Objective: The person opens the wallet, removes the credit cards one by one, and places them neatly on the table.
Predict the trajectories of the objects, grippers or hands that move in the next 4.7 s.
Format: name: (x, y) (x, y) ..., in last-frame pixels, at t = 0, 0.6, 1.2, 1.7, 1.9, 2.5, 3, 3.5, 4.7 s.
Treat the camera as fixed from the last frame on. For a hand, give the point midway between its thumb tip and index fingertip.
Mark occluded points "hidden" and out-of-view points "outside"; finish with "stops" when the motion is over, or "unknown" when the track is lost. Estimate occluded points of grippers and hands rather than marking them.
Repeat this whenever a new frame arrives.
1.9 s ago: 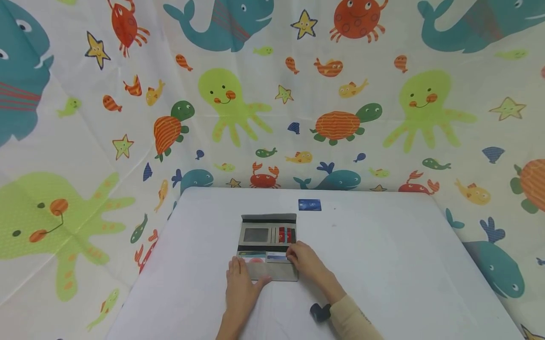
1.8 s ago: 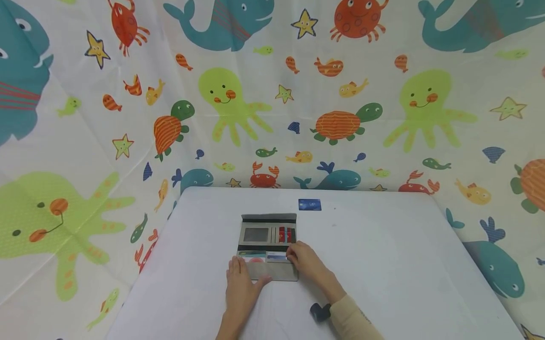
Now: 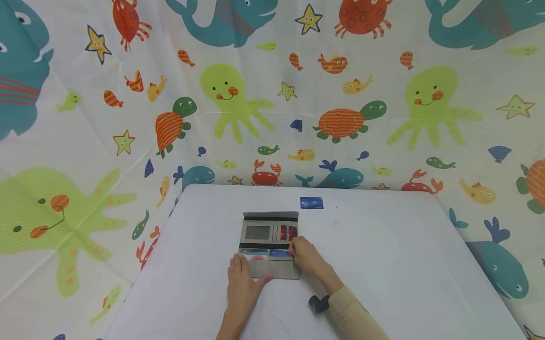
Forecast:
blue credit card: (281, 254) (281, 253) (282, 254) (283, 252) (283, 251) (284, 247) (284, 247) (289, 243) (314, 230)
right hand: (284, 254) (287, 254) (289, 251) (288, 251) (288, 252) (289, 246) (288, 246) (293, 246) (317, 236)

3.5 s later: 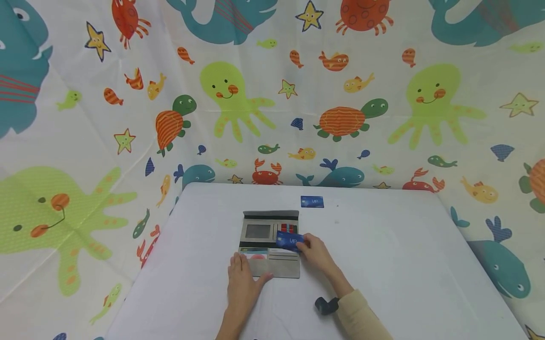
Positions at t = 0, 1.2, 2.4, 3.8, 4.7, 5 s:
blue credit card: (290, 242) (314, 228) (330, 214) (335, 200) stops
right hand: (294, 245) (318, 235) (337, 218) (344, 204) (351, 203) (347, 206)

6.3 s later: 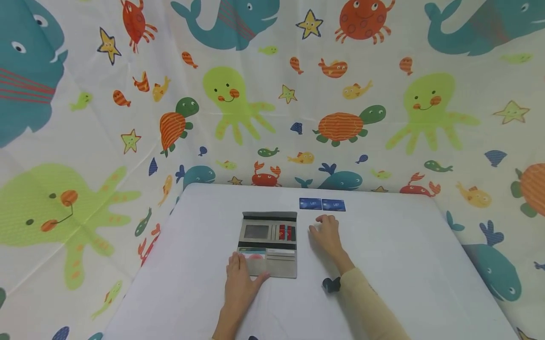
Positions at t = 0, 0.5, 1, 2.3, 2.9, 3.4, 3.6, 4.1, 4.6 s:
right hand: (310, 225) (294, 239) (285, 250) (283, 248) (284, 245) (284, 243) (284, 247) (285, 241) (286, 241)

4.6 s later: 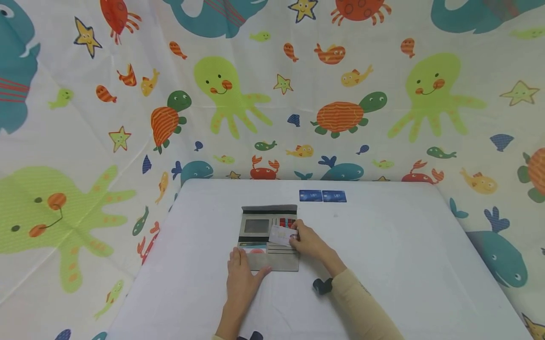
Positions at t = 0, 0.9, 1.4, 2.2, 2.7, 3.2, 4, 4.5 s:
pale lilac-white card: (283, 236) (290, 230) (295, 228) (308, 219) (312, 217) (313, 213) (312, 209) (311, 208)
right hand: (286, 236) (296, 231) (300, 230) (312, 224) (318, 220) (319, 218) (318, 212) (318, 211)

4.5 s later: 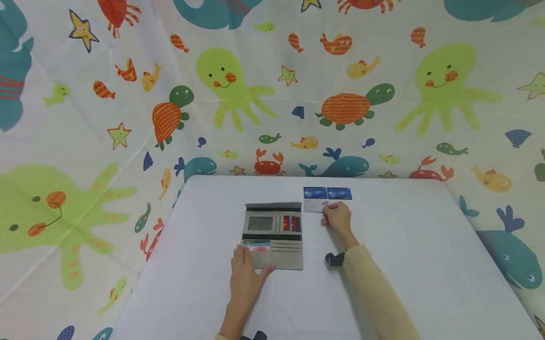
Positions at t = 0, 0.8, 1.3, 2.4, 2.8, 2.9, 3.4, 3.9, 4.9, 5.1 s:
right hand: (323, 208) (324, 209) (323, 208) (321, 208) (315, 214) (314, 215) (306, 220) (294, 226) (269, 241) (265, 245)

